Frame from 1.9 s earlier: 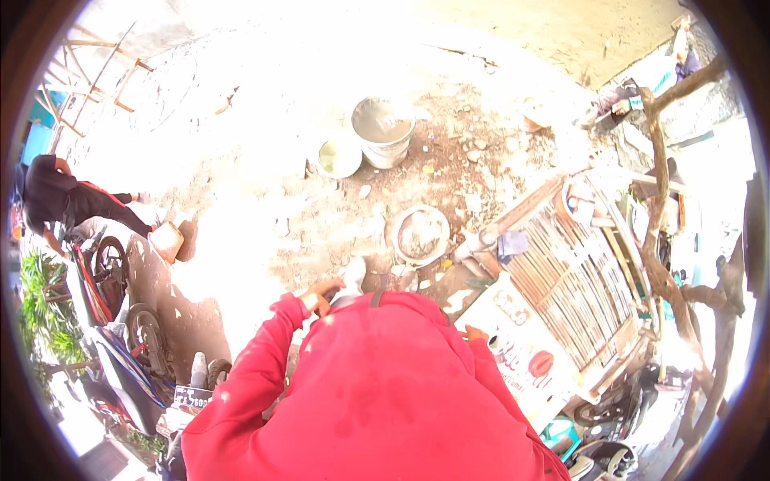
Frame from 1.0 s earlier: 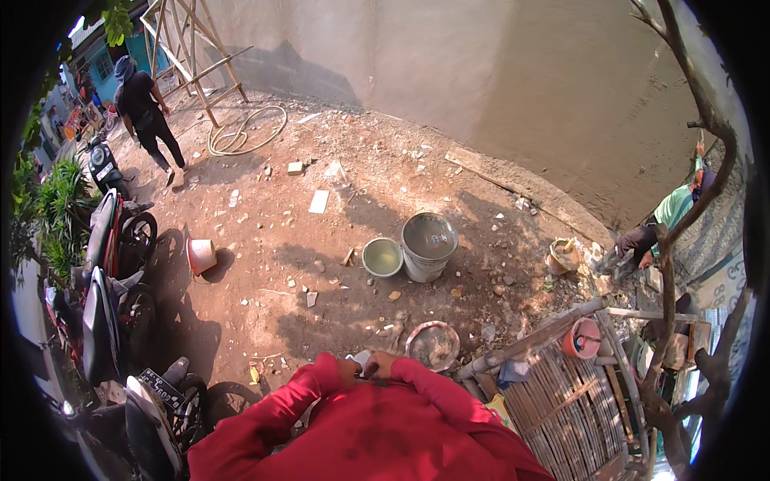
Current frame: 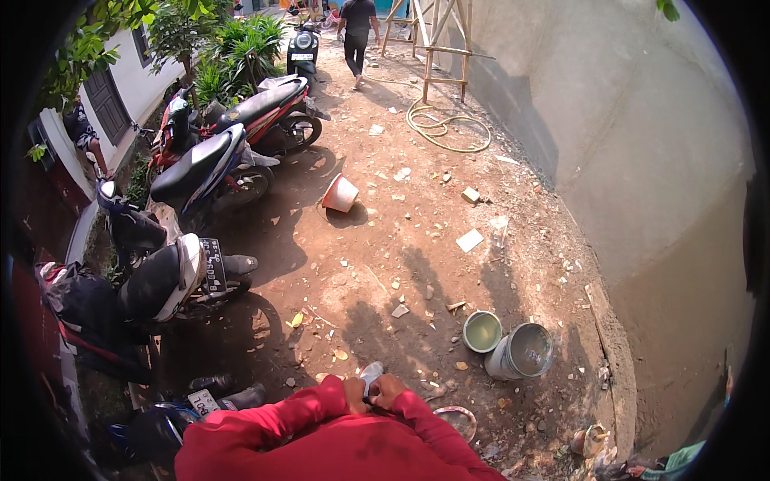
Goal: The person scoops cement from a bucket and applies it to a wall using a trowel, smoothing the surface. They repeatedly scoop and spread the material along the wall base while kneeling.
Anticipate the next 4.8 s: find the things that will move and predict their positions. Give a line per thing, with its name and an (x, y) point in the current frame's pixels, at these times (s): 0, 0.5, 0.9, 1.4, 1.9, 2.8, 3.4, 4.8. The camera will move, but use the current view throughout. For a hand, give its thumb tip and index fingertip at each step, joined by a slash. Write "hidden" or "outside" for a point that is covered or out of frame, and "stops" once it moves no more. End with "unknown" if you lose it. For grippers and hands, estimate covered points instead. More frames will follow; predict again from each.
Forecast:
pink plastic bucket: (339, 194) (339, 194) (339, 194) (339, 194) (339, 194) (339, 186) (323, 176) (510, 168)
left hand: (369, 410)/(359, 395) (347, 358)/(355, 345) (370, 320)/(362, 317) (330, 220)/(318, 217) (342, 22)/(337, 18) (398, 245)/(403, 256) (417, 207)/(424, 215) (498, 164)/(495, 167)
right hand: (370, 399)/(374, 395) (362, 350)/(363, 347) (363, 308)/(363, 307) (374, 241)/(376, 240) (425, 209)/(427, 211) (346, 182)/(349, 188) (339, 156)/(341, 167) (394, 225)/(387, 230)

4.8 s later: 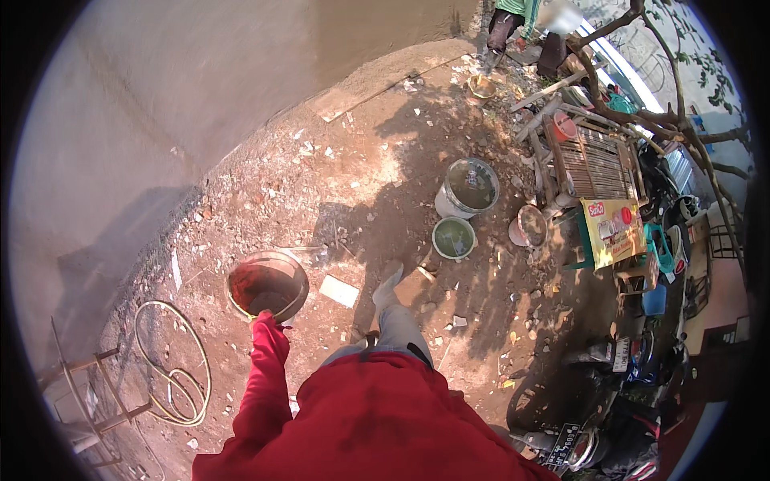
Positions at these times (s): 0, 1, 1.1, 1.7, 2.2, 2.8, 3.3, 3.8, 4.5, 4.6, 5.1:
pink plastic bucket: (267, 286) (326, 123) (342, 110) (426, 73) (449, 88) (444, 93) (428, 92) stops
left hand: (268, 309)/(272, 311) (322, 145)/(322, 148) (342, 134)/(341, 134) (428, 91)/(426, 98) (417, 135)/(392, 138) (397, 126)/(376, 131) (372, 134)/(359, 141) (397, 199)/(400, 207) (354, 236)/(358, 252) stops
right hand: (436, 389)/(443, 391) (442, 152)/(441, 160) (428, 138)/(426, 147) (436, 94)/(441, 97) (461, 97)/(463, 103) (459, 101)/(458, 103) (437, 101)/(435, 104) (427, 105)/(427, 108) (312, 89)/(308, 88) (290, 129)/(284, 129) (324, 292)/(314, 307)

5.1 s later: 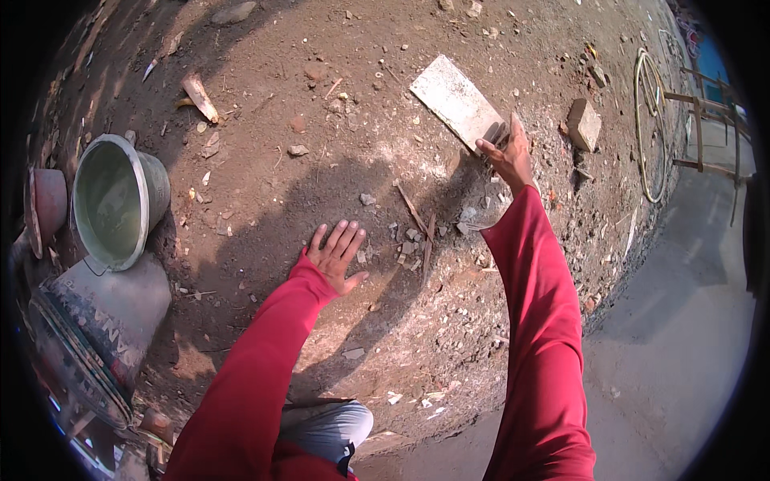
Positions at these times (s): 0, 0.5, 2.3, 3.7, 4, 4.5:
white rectangular tile piece: (457, 103) (460, 223) (314, 463) (336, 441) (336, 448) (274, 470)
left hand: (363, 275)/(360, 233) (354, 269)/(356, 230) (316, 462)/(313, 454) (345, 450)/(345, 443) (354, 440)/(354, 433) (364, 417)/(365, 410)
right hand: (481, 139)/(514, 115) (462, 261)/(473, 256) (309, 451)/(304, 447) (330, 438)/(327, 436) (326, 445)/(325, 443) (269, 474)/(268, 475)

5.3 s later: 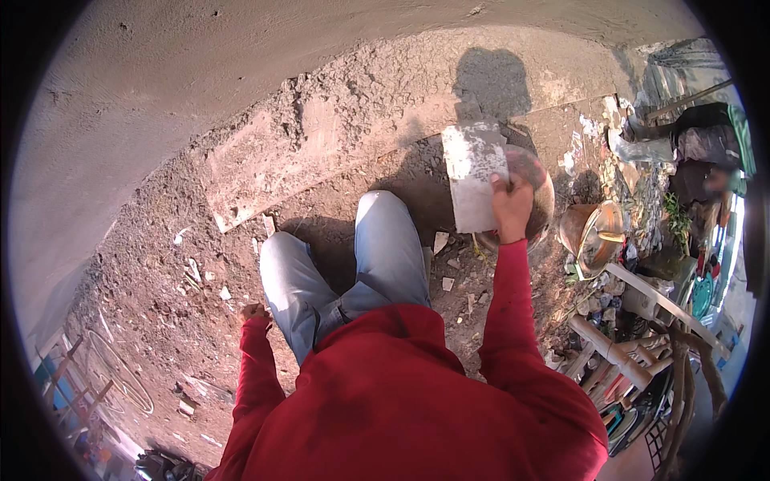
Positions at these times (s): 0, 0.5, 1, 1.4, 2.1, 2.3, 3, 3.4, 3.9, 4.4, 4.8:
white rectangular tile piece: (476, 177) (350, 153) (360, 114) (376, 118) (541, 212) (428, 162) (382, 114) (385, 110) (453, 146) (532, 225) (446, 160)
left hand: (260, 304)/(260, 306) (259, 324)/(261, 326) (264, 325)/(266, 326) (266, 327)/(267, 328) (267, 305)/(270, 305) (261, 315)/(262, 316) (255, 322)/(256, 323) (264, 332)/(265, 331) (267, 323)/(269, 323) (271, 305)/(272, 305) (270, 309)/(270, 309)
right hand: (493, 177)/(495, 182) (366, 152)/(367, 160) (375, 111)/(386, 112) (398, 117)/(400, 119) (541, 214)/(547, 215) (450, 167)/(452, 169) (401, 111)/(404, 118) (408, 102)/(416, 105) (471, 147)/(470, 149) (541, 234)/(547, 231) (474, 169)/(476, 173)

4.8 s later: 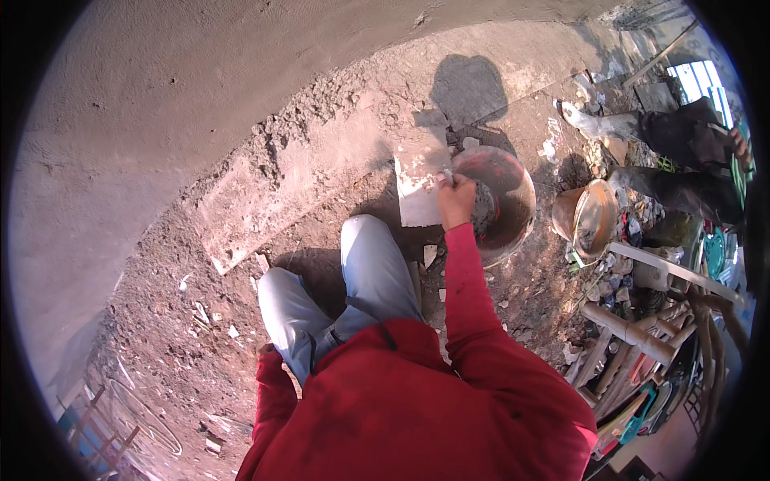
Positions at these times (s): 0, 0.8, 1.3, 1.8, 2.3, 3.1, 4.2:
white rectangular tile piece: (422, 176) (402, 125) (397, 108) (481, 158) (531, 207) (415, 160) (415, 112)
left hand: (277, 339)/(277, 339) (272, 357)/(271, 354) (271, 348)/(272, 348) (274, 339)/(274, 337) (270, 327)/(267, 327) (270, 317)/(267, 327) (269, 319)/(266, 329)
right hand: (450, 180)/(454, 183) (415, 112)/(421, 116) (414, 106)/(420, 106) (501, 163)/(500, 157) (534, 219)/(544, 219) (428, 161)/(431, 169) (431, 107)/(436, 110)

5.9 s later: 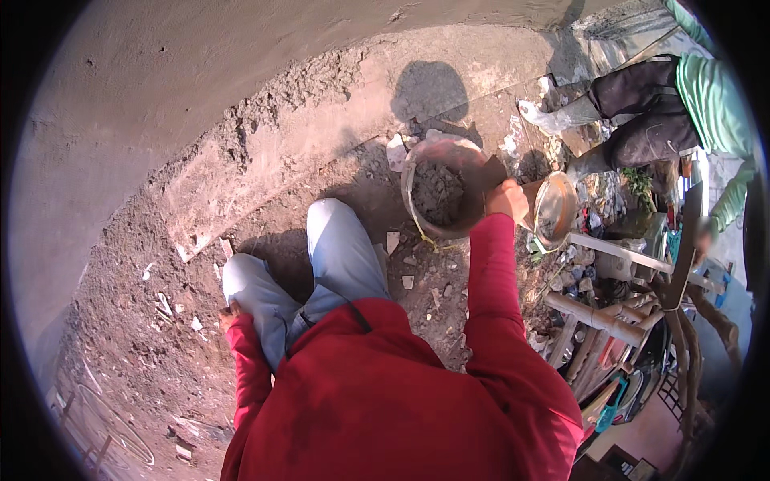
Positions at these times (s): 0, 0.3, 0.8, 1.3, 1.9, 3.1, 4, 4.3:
white rectangular tile piece: (485, 184) (464, 160) (332, 153) (332, 153) (332, 153) (329, 139) (332, 102) (334, 100)
right hand: (495, 190)/(504, 191) (481, 162)/(491, 166) (396, 159)/(404, 157) (434, 192)/(440, 194) (468, 196)/(469, 197) (347, 148)/(350, 158) (353, 97)/(358, 100) (357, 94)/(359, 97)

